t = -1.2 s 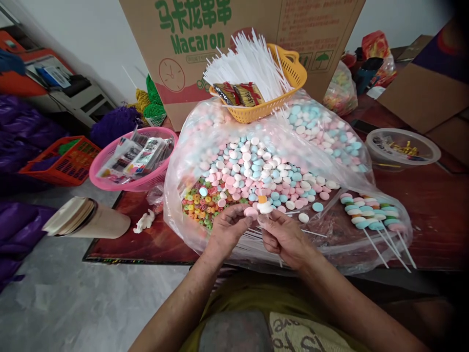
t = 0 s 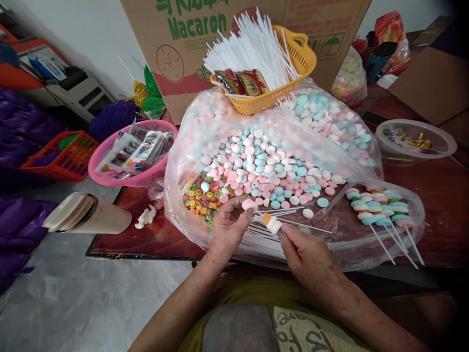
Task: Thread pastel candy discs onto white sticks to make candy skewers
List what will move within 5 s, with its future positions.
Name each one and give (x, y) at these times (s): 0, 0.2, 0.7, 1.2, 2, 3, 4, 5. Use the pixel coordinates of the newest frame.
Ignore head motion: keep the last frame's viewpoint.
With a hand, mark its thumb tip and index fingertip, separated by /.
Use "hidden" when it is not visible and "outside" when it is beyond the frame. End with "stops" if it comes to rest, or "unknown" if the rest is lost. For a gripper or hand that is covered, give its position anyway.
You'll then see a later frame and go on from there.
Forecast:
pink and white candy skewer: (272, 223) (271, 222) (265, 223) (261, 215) (278, 209) (267, 225) (271, 227) (258, 231)
pink candy disc: (249, 204) (254, 204) (255, 211) (254, 209) (272, 202) (258, 219) (262, 219) (248, 226)
left hand: (253, 210)/(248, 202) (254, 211)/(251, 202) (255, 218)/(257, 208) (255, 217)/(252, 204) (255, 199)/(260, 198) (244, 207)/(241, 207) unknown
right hand: (281, 233)/(284, 248) (284, 234)/(281, 242) (282, 241)/(274, 243) (273, 230)/(278, 245) (284, 222)/(277, 227) (279, 238)/(279, 249) (278, 241)/(278, 249) (273, 244)/(274, 254)

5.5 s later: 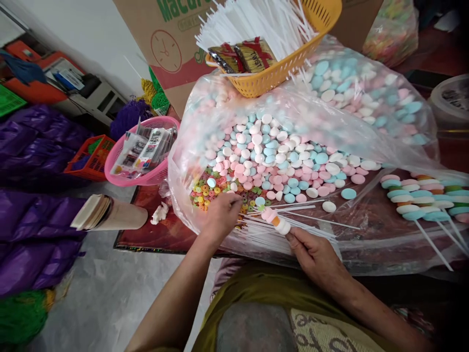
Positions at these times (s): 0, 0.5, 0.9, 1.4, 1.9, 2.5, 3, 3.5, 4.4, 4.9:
pink and white candy skewer: (278, 222) (273, 226) (273, 228) (267, 231) (268, 227) (271, 228) (267, 228) (275, 218) (268, 187) (277, 188)
pink candy disc: (269, 215) (267, 217) (267, 218) (257, 224) (260, 219) (261, 221) (260, 219) (271, 211) (263, 184) (272, 179)
green candy ring: hidden hidden hidden hidden (247, 214) (254, 217) hidden hidden (258, 180) (268, 172)
pink candy disc: hidden hidden hidden hidden hidden hidden hidden hidden (262, 204) (270, 214)
left hand: (242, 205)/(244, 205) (188, 201)/(194, 198) (165, 191)/(167, 188) (228, 215)/(229, 215) (248, 214)/(248, 211) (251, 227)/(255, 219) (252, 201)/(262, 208) (260, 200)/(266, 202) (265, 203)/(261, 202) (274, 216)/(270, 210)
right hand: (287, 236)/(288, 248) (281, 243)/(282, 243) (281, 244)/(288, 255) (281, 247)/(287, 260) (282, 241)/(285, 253) (285, 242)/(287, 255) (277, 243)/(279, 259) (283, 224)/(281, 234) (275, 198)/(274, 202) (275, 206)/(275, 210)

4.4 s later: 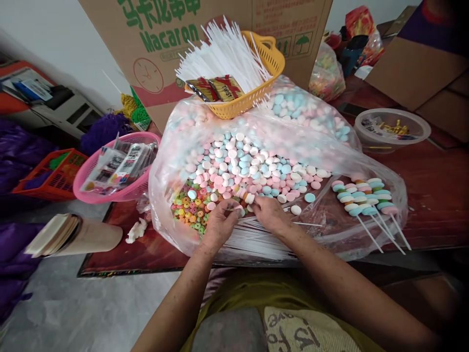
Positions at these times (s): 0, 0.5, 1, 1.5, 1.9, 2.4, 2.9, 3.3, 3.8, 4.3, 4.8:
pink and white candy skewer: (245, 196) (248, 195) (255, 194) (256, 228) (251, 229) (247, 223) (254, 225) (300, 202) (349, 188) hidden hidden
pink candy disc: (241, 193) (245, 188) (255, 188) (251, 222) (248, 224) (244, 219) (248, 221) (295, 199) hidden hidden hidden
green candy ring: (237, 190) (242, 182) (253, 179) (244, 216) (240, 216) (240, 215) hidden hidden hidden hidden hidden
pink candy disc: (240, 211) (244, 218) (244, 210) (228, 204) (232, 209) (236, 211) (243, 211) (286, 191) hidden hidden hidden
left hand: (242, 210)/(239, 209) (247, 219)/(244, 215) (250, 221)/(245, 205) (233, 208)/(227, 200) (233, 219)/(230, 206) (233, 214)/(237, 208) (239, 194)/(244, 208) (245, 199)/(245, 197) (258, 234)/(261, 236) (243, 213)/(242, 208) (242, 217)/(244, 211)
right hand: (252, 205)/(251, 209) (249, 211)/(249, 215) (250, 210)/(253, 212) (272, 244)/(276, 258) (265, 245)/(271, 260) (260, 238)/(262, 251) (261, 241)/(253, 247) (319, 223)/(314, 230) (268, 221)/(267, 224) (325, 201)/(323, 198) (380, 204)/(375, 205)

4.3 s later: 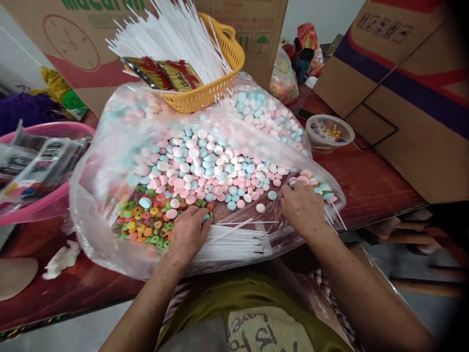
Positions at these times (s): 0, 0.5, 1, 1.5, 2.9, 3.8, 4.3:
white skewer stick: hidden hidden (219, 211) (213, 198) (203, 224) (192, 231) (200, 233)
pink candy disc: hidden hidden hidden (207, 215) (195, 224) (160, 221) (179, 228)
blue candy disc: (205, 217) (207, 220) (187, 223) (187, 215) (184, 227) (151, 221) (174, 229)
left hand: (209, 218)/(208, 212) (208, 223)/(209, 216) (189, 225)/(190, 219) (193, 219)/(191, 214) (189, 227)/(187, 221) (163, 226)/(157, 218) (179, 236)/(174, 225)
right hand: (284, 200)/(283, 196) (324, 200)/(321, 200) (240, 211)/(236, 217) (205, 213)/(211, 218) (195, 212)/(198, 213) (211, 246)/(194, 228) (212, 254)/(200, 235)

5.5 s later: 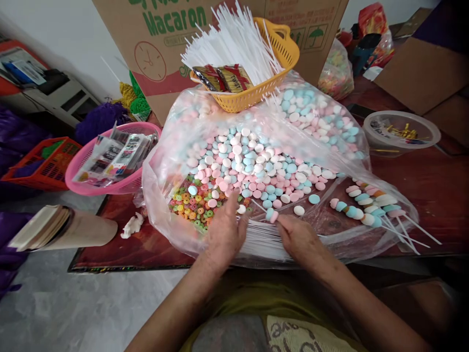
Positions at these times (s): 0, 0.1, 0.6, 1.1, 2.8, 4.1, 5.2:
white skewer stick: (268, 213) (273, 219) (268, 226) (257, 223) (270, 217) (264, 223) (310, 190)
pink candy disc: (275, 217) (279, 222) (274, 228) (261, 225) (274, 219) (271, 227) (315, 196)
blue candy disc: (270, 214) (274, 219) (269, 226) (256, 223) (269, 217) (265, 224) (310, 189)
green candy ring: hidden hidden hidden hidden (265, 215) (260, 221) (311, 183)
left hand: (249, 218)/(247, 199) (246, 209)/(245, 202) (233, 215)/(241, 212) (240, 216)/(242, 217) (135, 196)/(137, 194) (251, 216)/(249, 210) (306, 209)/(296, 198)
right hand: (274, 224)/(270, 230) (282, 226)/(280, 235) (280, 234)/(277, 241) (272, 234)/(263, 231) (274, 228)/(276, 234) (277, 236)/(273, 240) (305, 203)/(303, 211)

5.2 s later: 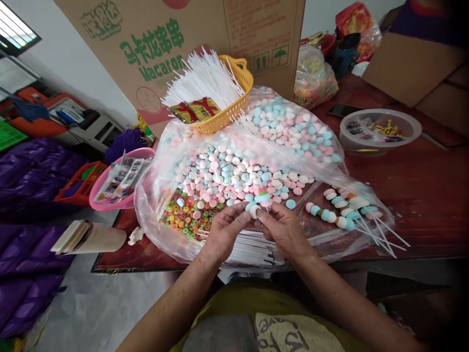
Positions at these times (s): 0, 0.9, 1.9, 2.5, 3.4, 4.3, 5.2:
white skewer stick: (262, 198) (237, 233) (238, 236) (230, 234) (254, 221) (246, 234) (248, 231)
pink candy disc: (266, 203) (243, 239) (242, 241) (235, 236) (259, 227) (253, 241) (255, 238)
blue candy disc: (262, 198) (239, 234) (238, 236) (230, 233) (256, 224) (249, 237) (251, 234)
green candy ring: (262, 192) (234, 229) (235, 231) (227, 229) (253, 219) (246, 234) (248, 230)
blue and white candy disc pair: (252, 209) (213, 214) (226, 222) (223, 223) (249, 214) (241, 229) (243, 225)
yellow candy ring: hidden hidden hidden hidden hidden (219, 219) (236, 219)
left hand: (252, 215)/(251, 205) (212, 219)/(213, 212) (223, 229)/(226, 219) (220, 210)/(227, 215) (230, 216)/(233, 215) (220, 222)/(224, 221) (226, 212)/(225, 213)
right hand: (255, 210)/(259, 217) (242, 246)/(246, 259) (247, 253)/(243, 254) (238, 246)/(234, 255) (256, 235)/(260, 246) (254, 246)/(254, 254) (255, 243)/(255, 252)

